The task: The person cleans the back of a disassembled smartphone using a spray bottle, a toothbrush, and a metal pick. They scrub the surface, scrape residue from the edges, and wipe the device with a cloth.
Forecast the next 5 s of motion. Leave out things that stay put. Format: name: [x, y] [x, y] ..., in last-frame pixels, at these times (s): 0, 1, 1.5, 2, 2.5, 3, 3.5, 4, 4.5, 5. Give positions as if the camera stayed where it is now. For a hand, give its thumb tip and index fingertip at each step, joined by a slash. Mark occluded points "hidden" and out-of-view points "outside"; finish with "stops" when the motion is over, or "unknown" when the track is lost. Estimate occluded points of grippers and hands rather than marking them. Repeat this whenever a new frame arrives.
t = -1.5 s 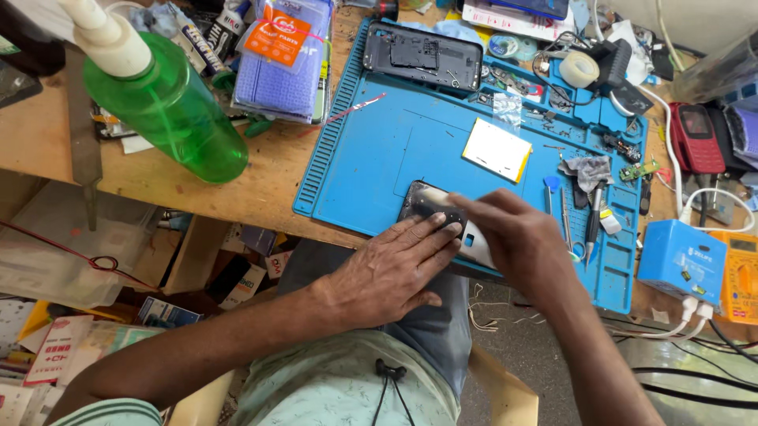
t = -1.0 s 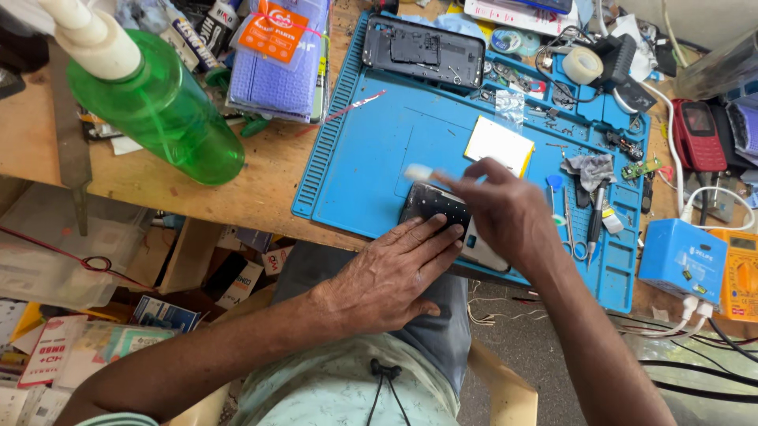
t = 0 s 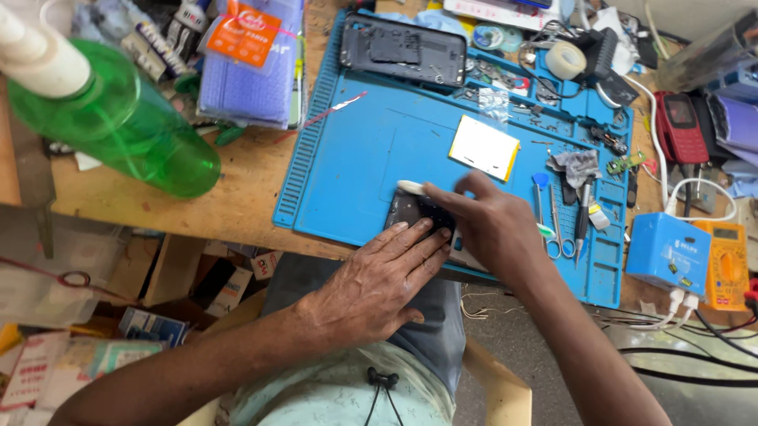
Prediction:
green and white toothbrush: [476, 209] [492, 221] [486, 213] [565, 246] [315, 249] [172, 253] [146, 261] [164, 283] [530, 271] [486, 238]
left hand: [419, 320]/[444, 247] [417, 318]/[442, 244] [412, 313]/[440, 239] [399, 287]/[404, 229] [255, 252]/[84, 145] [167, 177]/outside [147, 170]/outside [168, 190]/outside [414, 312]/[433, 278] [437, 300]/[455, 276]
right hand: [463, 212]/[434, 190] [483, 231]/[451, 205] [476, 224]/[442, 194] [563, 268]/[572, 225] [304, 235]/[307, 165] [120, 221]/[109, 124] [92, 228]/[83, 120] [115, 262]/[111, 141] [502, 263]/[497, 244] [455, 231]/[446, 222]

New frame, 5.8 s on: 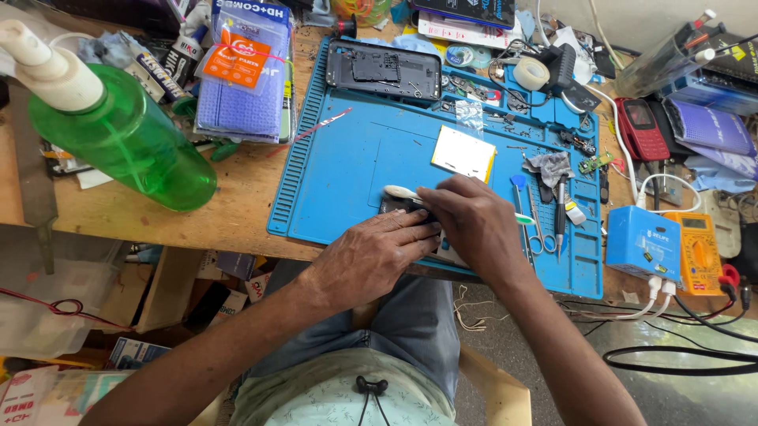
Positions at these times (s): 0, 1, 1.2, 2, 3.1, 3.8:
green and white toothbrush: [459, 206] [545, 245] [543, 246] [459, 208] [553, 281] [547, 254]
left hand: [413, 253]/[434, 238] [379, 193]/[374, 189] [381, 183]/[380, 178] [388, 252]/[389, 223] [394, 253]/[392, 215] [396, 255]/[402, 204]
right hand: [432, 203]/[424, 192] [510, 236]/[506, 221] [508, 238]/[505, 222] [433, 210]/[424, 199] [512, 269]/[509, 256] [507, 239]/[504, 227]

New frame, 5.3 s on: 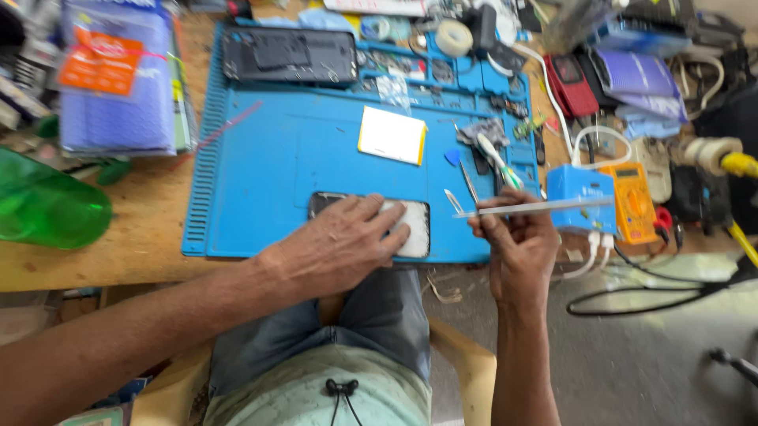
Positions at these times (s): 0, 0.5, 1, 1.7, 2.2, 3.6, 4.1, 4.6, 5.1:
black and silver phone frame: [371, 225] [371, 225] [371, 225] [371, 225] [379, 221] [377, 218] [374, 222] [345, 199] [333, 192]
long flat metal pick: [539, 208] [526, 235] [524, 242] [519, 239] [520, 223] [501, 233] [493, 232] [456, 220] [445, 226]
left hand: [384, 256]/[398, 222] [367, 228]/[388, 221] [310, 220]/[327, 172] [314, 128]/[318, 116] [360, 248]/[380, 202] [378, 251]/[395, 208] [364, 255]/[387, 215] [317, 238]/[345, 214] [317, 223]/[352, 212]
right hand: [487, 216]/[503, 193] [480, 214]/[489, 201] [473, 215]/[480, 201] [469, 216]/[476, 202] [463, 208]/[468, 192] [451, 205]/[452, 196] [451, 209]/[454, 185] [416, 205]/[414, 180] [408, 212]/[407, 194]

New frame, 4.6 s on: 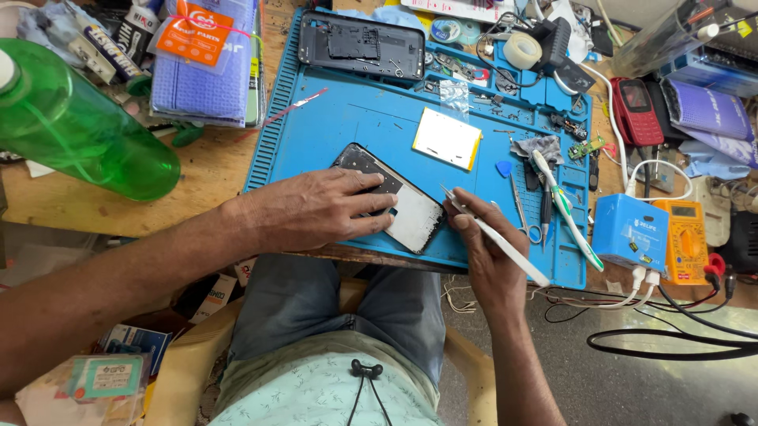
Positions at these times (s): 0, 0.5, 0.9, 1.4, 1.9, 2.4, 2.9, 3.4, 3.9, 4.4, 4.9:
black and silver phone frame: [388, 199] [377, 190] [372, 193] stops
long flat metal pick: [500, 240] [488, 244] [500, 254] [494, 262] [489, 261] [489, 259] [490, 260] [492, 252] [488, 249] stops
left hand: [354, 231]/[387, 213] [355, 217]/[392, 212] [374, 229]/[394, 213] [377, 230]/[396, 214] stops
right hand: [459, 217]/[460, 192] [448, 223]/[449, 205] [448, 228]/[453, 216] [448, 228]/[451, 220] [441, 226]/[444, 218] [441, 231]/[445, 217] [445, 227]/[446, 217] [446, 219]/[446, 213] [445, 219]/[444, 212] [444, 215]/[443, 208] [439, 213]/[438, 206]

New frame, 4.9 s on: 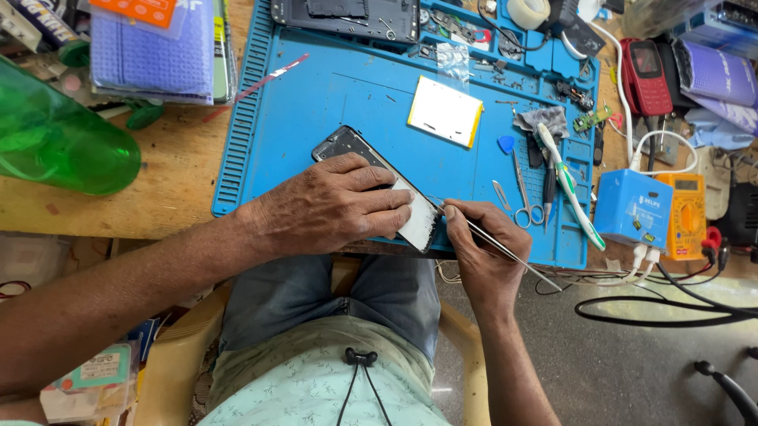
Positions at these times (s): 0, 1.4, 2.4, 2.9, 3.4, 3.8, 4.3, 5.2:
long flat metal pick: [497, 245] [496, 240] [491, 232] [487, 232] [470, 207] [473, 213] [467, 207] [464, 194]
right hand: [449, 209]/[447, 201] [448, 207]/[447, 199] [440, 200]/[439, 190] [435, 199]/[435, 189] [421, 183]/[421, 173] [424, 187]/[424, 177] [416, 181]/[415, 172] [410, 170]/[410, 161]

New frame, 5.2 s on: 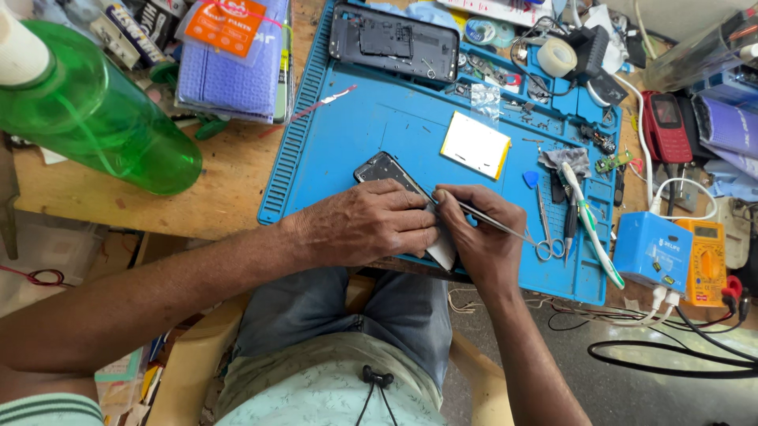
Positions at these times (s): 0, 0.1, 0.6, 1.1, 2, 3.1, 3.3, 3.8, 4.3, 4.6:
long flat metal pick: [489, 221] [487, 218] [474, 201] [471, 193] [460, 184] [469, 198] [513, 243] [528, 266] [525, 265] [528, 275]
right hand: [438, 196]/[438, 187] [435, 193]/[435, 183] [425, 184]/[423, 173] [421, 177]/[419, 167] [411, 169]/[409, 158] [423, 181]/[420, 171] [459, 222]/[457, 211] [469, 232]/[466, 222] [477, 243]/[475, 232] [480, 246]/[480, 236]

